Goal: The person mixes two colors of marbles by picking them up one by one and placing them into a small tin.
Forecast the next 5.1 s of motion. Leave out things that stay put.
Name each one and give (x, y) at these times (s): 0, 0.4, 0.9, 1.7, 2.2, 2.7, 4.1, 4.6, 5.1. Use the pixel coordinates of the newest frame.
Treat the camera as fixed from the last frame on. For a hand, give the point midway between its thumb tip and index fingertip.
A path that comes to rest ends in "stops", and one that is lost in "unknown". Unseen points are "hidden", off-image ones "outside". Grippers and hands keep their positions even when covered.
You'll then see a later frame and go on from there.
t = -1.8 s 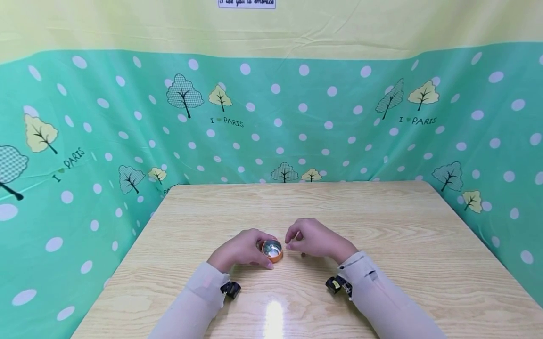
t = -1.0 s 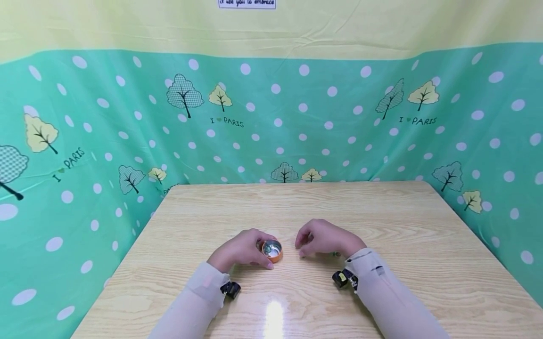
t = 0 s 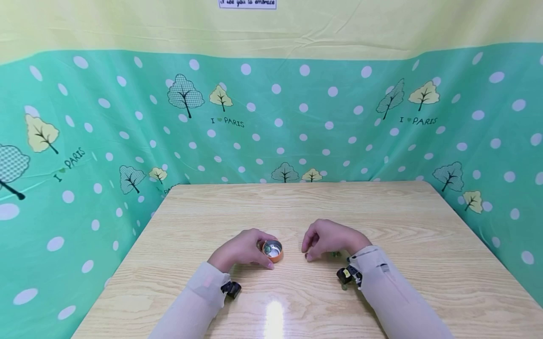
small glass marble: (305, 255) (305, 255) (305, 254) (300, 248) (295, 245) (291, 244) (285, 246) (283, 246) (281, 248)
right hand: (304, 257) (304, 258) (303, 257) (298, 251) (293, 248) (288, 246) (281, 250) (279, 252) (278, 253)

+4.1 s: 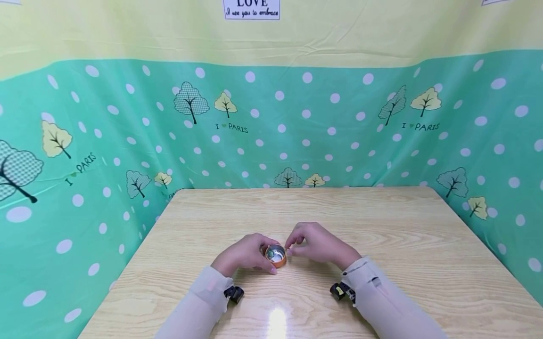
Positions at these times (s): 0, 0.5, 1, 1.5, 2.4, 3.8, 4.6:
right hand: (284, 254) (282, 255) (281, 257) (279, 258) (281, 258) (303, 258) (323, 259)

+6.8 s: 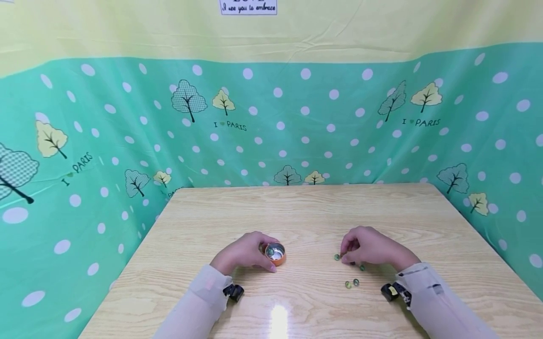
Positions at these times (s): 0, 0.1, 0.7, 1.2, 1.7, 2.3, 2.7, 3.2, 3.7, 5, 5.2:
small glass marble: (342, 258) (342, 256) (341, 252) (333, 249) (322, 247) (309, 246) (299, 246) (288, 245) (284, 244) (282, 249) (282, 249)
yellow-green glass marble: (348, 284) (348, 284) (348, 284) (348, 284) (348, 284) hidden hidden hidden hidden (333, 284) (332, 284)
right hand: (341, 260) (341, 259) (340, 255) (332, 251) (320, 250) (307, 250) (297, 249) (285, 247) (281, 247) (278, 252) (278, 253)

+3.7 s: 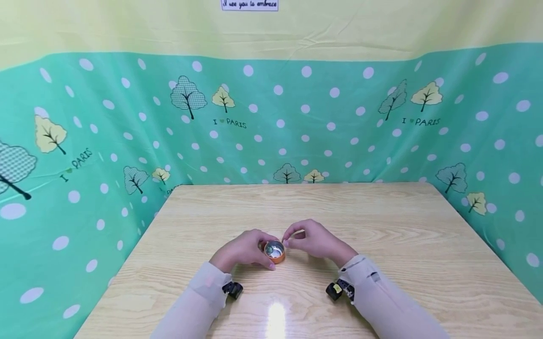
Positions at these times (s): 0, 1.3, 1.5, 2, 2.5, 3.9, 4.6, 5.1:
right hand: (281, 245) (278, 250) (278, 251) (278, 252) (277, 251) (289, 251) (305, 245) (319, 242)

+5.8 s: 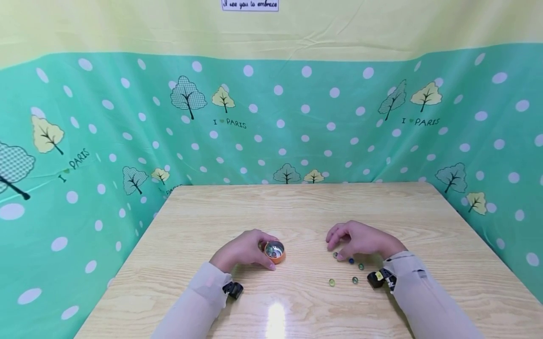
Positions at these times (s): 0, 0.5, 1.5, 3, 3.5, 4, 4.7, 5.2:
green glass marble: (335, 255) (334, 254) (317, 243) (285, 239) (282, 241) (280, 244) stops
dark green glass marble: (355, 280) (355, 280) hidden (333, 278) (330, 275) (326, 272) stops
right hand: (332, 257) (332, 257) (315, 244) (283, 241) (280, 243) (277, 247) stops

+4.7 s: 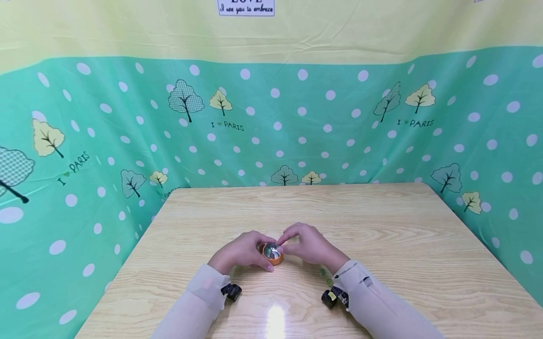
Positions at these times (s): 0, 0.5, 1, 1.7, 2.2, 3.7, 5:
right hand: (275, 250) (275, 251) (275, 252) (278, 253) (288, 255) (317, 271) (319, 272)

